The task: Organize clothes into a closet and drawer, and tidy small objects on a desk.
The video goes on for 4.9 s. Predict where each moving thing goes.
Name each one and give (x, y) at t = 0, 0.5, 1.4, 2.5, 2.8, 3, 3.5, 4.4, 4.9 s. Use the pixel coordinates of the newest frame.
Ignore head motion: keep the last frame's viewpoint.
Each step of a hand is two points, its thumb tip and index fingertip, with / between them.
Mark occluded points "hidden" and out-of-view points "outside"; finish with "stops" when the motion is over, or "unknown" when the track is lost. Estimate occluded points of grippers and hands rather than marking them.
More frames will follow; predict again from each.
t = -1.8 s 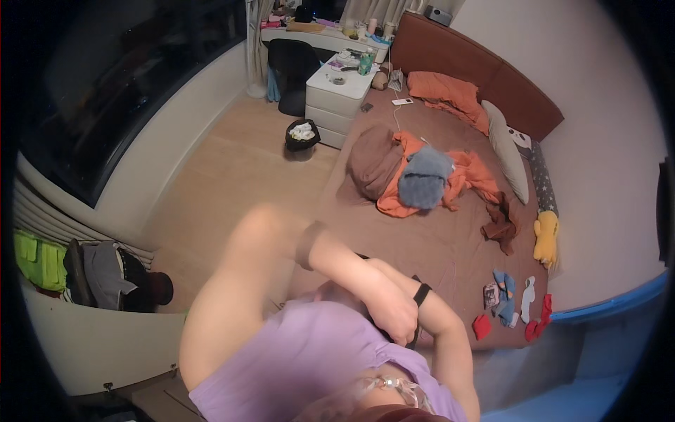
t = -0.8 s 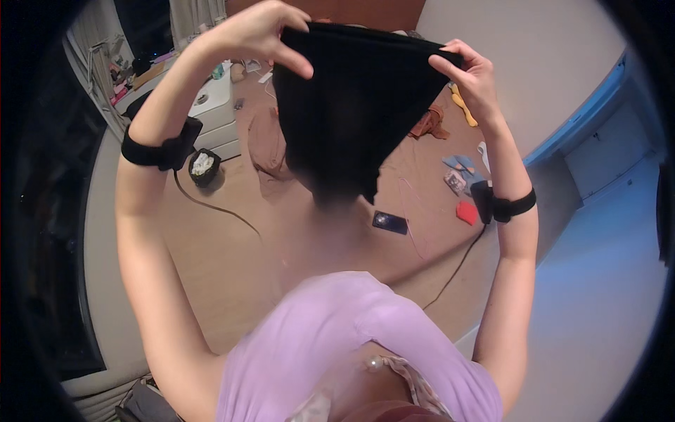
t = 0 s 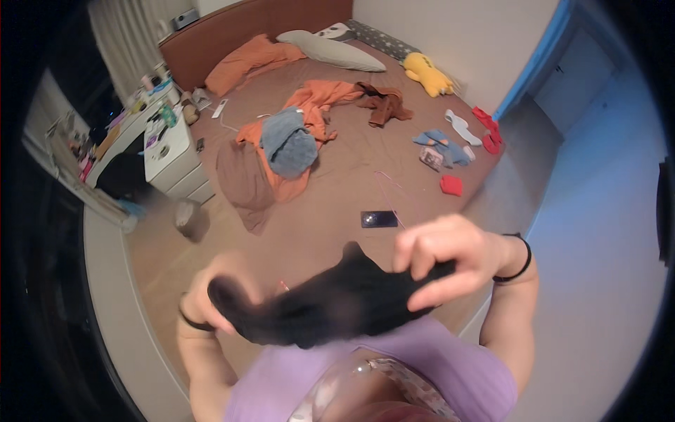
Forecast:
black garment: (332, 304) (354, 283) (296, 238) (327, 285) (318, 314) (327, 341) (344, 362) (335, 394) (319, 420)
pink clothes hanger: (394, 200) (394, 200) (405, 200) (355, 229) (327, 293) (345, 330) (363, 389) outside outside
left hand: (257, 344)/(268, 320) (331, 288)/(327, 279) (320, 210)/(309, 201) (339, 319)/(351, 284) (333, 376)/(354, 350) (330, 413)/(359, 396) outside outside outside
right hand: (414, 300)/(426, 272) (394, 211)/(389, 214) (420, 223)/(421, 226) (396, 281)/(392, 284) (369, 354)/(364, 354) (358, 392)/(352, 394) outside outside outside

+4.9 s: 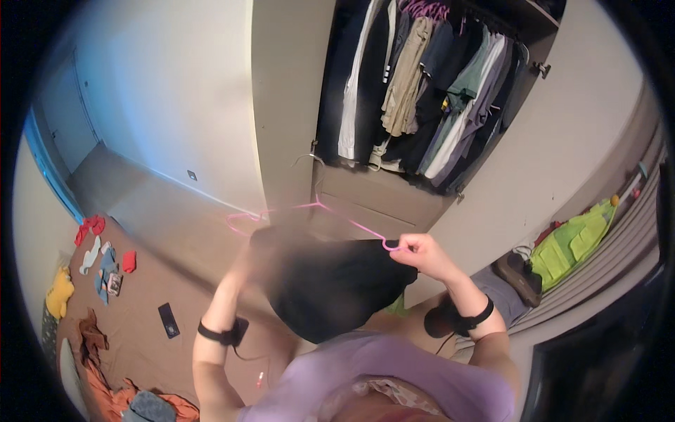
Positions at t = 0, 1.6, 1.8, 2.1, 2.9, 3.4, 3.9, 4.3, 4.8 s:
black garment: (332, 283) (477, 96) (469, 72) (468, 66) (458, 76) (458, 76) (458, 76) hidden hidden
pink clothes hanger: (314, 218) (494, 24) (486, 16) (481, 23) hidden hidden hidden hidden hidden
left wardrobe door: (290, 105) (290, 105) (290, 105) (290, 105) (290, 105) (290, 105) (279, 87) (254, 113) (258, 107)
left hand: (278, 246)/(280, 230) (462, 56)/(465, 56) (444, 52)/(446, 50) (431, 51)/(428, 47) (428, 92)/(425, 81) (377, 114)/(378, 97) (250, 122)/(231, 117) (202, 225)/(195, 225) (148, 339)/(148, 345)
right hand: (395, 252)/(412, 257) (526, 24)/(536, 33) (510, 14)/(524, 16) (491, 5)/(494, 7) (460, 9)/(462, 13) (504, 119)/(516, 108) (520, 158)/(538, 161) (245, 159)/(242, 153) (145, 239)/(153, 248)

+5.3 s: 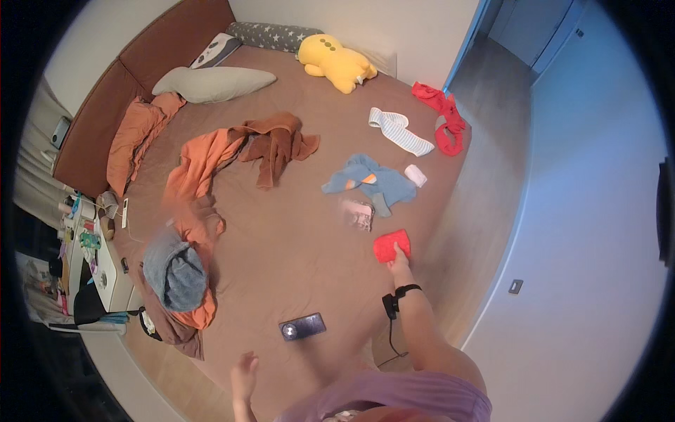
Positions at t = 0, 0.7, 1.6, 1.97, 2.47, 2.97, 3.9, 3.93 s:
folded red underwear: (391, 246) (350, 225) outside outside outside outside (229, 390) (228, 392)
folded pink patterned underwear: (358, 215) (339, 216) outside outside outside outside (241, 373) (241, 375)
folded gray socks: (381, 206) (381, 206) hidden hidden hidden hidden (373, 260) (374, 271)
left hand: (255, 359)/(251, 351) (262, 378)/(258, 371) outside outside outside outside/(255, 411) (220, 390)/(223, 378) (221, 390)/(224, 379)
right hand: (395, 239)/(394, 248) (351, 220)/(355, 218) outside outside outside (312, 407)/(313, 388) (367, 261)/(374, 260) (366, 273)/(372, 272)

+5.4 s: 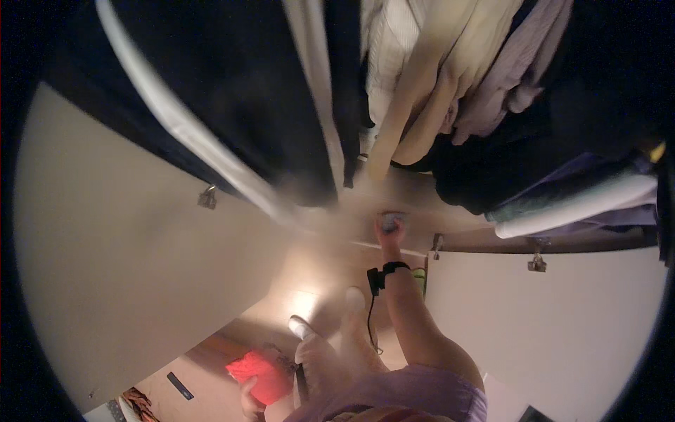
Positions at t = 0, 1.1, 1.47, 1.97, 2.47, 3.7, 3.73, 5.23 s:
folded red underwear: (260, 377) (264, 361) (265, 367) (273, 343) (267, 308) (312, 338) (310, 337) (317, 238)
folded pink patterned underwear: (278, 357) hidden hidden hidden hidden (340, 321) (339, 321) (282, 275)
folded gray socks: (390, 223) (418, 306) (437, 266) hidden hidden hidden hidden hidden
wooden wardrobe drawer: (364, 216) (357, 286) (355, 300) stops
light blue plastic lid: hidden (336, 247) (336, 247) (330, 250) (357, 255) (407, 263) (414, 265) (422, 251)
light blue plastic lid: hidden (374, 229) (374, 229) (377, 225) hidden (459, 237) (458, 237) (384, 244)
left hand: (253, 379)/(255, 364) (258, 357)/(260, 336) (259, 365)/(257, 341) (265, 341)/(268, 327) (258, 304)/(262, 291) (304, 339)/(307, 327) (306, 339)/(310, 328) (284, 289)/(277, 267)
right hand: (396, 218)/(395, 214) (417, 312)/(432, 299) (434, 265)/(435, 264) (355, 271)/(365, 269) (398, 267)/(404, 267) (433, 281)/(442, 284) (440, 279)/(446, 282) (317, 238)/(317, 227)

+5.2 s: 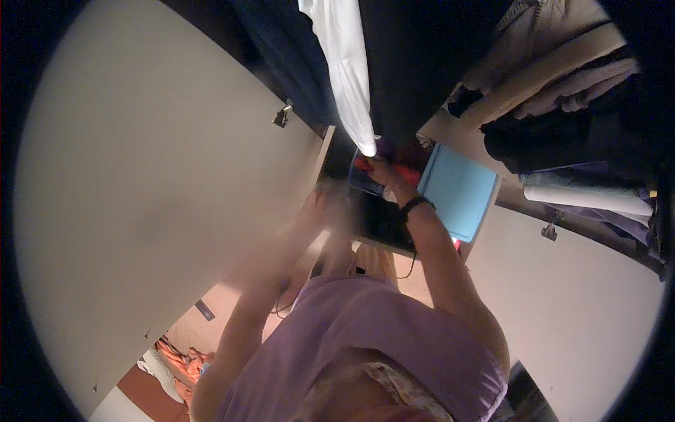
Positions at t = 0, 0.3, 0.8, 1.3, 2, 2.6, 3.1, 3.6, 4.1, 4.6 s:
left wardrobe door: (153, 185) (153, 185) (153, 185) (153, 185) (153, 185) (153, 185) (153, 185) (165, 134) (218, 147) hidden
right wardrobe door: (570, 306) (570, 306) (570, 306) (570, 306) (570, 306) (570, 306) (570, 306) (595, 345) (578, 311) (636, 242)
wooden wardrobe drawer: (385, 227) (385, 227) (385, 227) (385, 227) (393, 219) (414, 203) (452, 167) (465, 217) hidden hidden
light blue plastic lid: (460, 192) (460, 192) (455, 193) (457, 193) (383, 160) (414, 154) hidden hidden hidden hidden
left hand: (332, 210)/(326, 188) (339, 206)/(342, 186) (339, 201)/(347, 185) (324, 213)/(320, 203) (312, 213)/(316, 211) (324, 181)/(328, 181) (359, 174)/(360, 161) (89, 309)/(78, 280) (294, 324)/(260, 249) (604, 160)/(635, 115)
right hand: (365, 165)/(364, 155) (400, 211)/(401, 204) (450, 217)/(447, 221) (451, 222)/(455, 220) (389, 190)/(383, 187) (385, 182)/(381, 176) (486, 313)/(480, 310) (577, 380)/(584, 372) (576, 368)/(580, 354) (632, 204)/(634, 191)

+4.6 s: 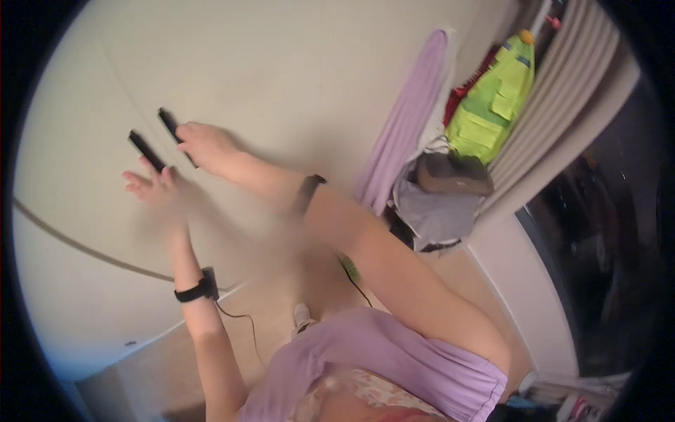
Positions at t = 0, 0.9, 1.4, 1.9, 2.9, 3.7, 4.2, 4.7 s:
left wardrobe door: (95, 179) (146, 266) (146, 266) (146, 266) hidden hidden hidden hidden
right wardrobe door: (258, 105) (185, 311) (185, 311) (185, 311) (185, 311) hidden hidden hidden
small red lighter: hidden outside outside outside outside (342, 419) outside outside
left hand: (166, 164)/(142, 154) (232, 361)/(222, 353) outside (247, 417)/outside (396, 351)/(408, 348) (476, 408)/(479, 404) (500, 405)/(505, 409) outside
right hand: (183, 144)/(186, 137) (182, 298)/(179, 293) (113, 410)/(109, 410) outside outside (350, 418)/(347, 420) outside outside

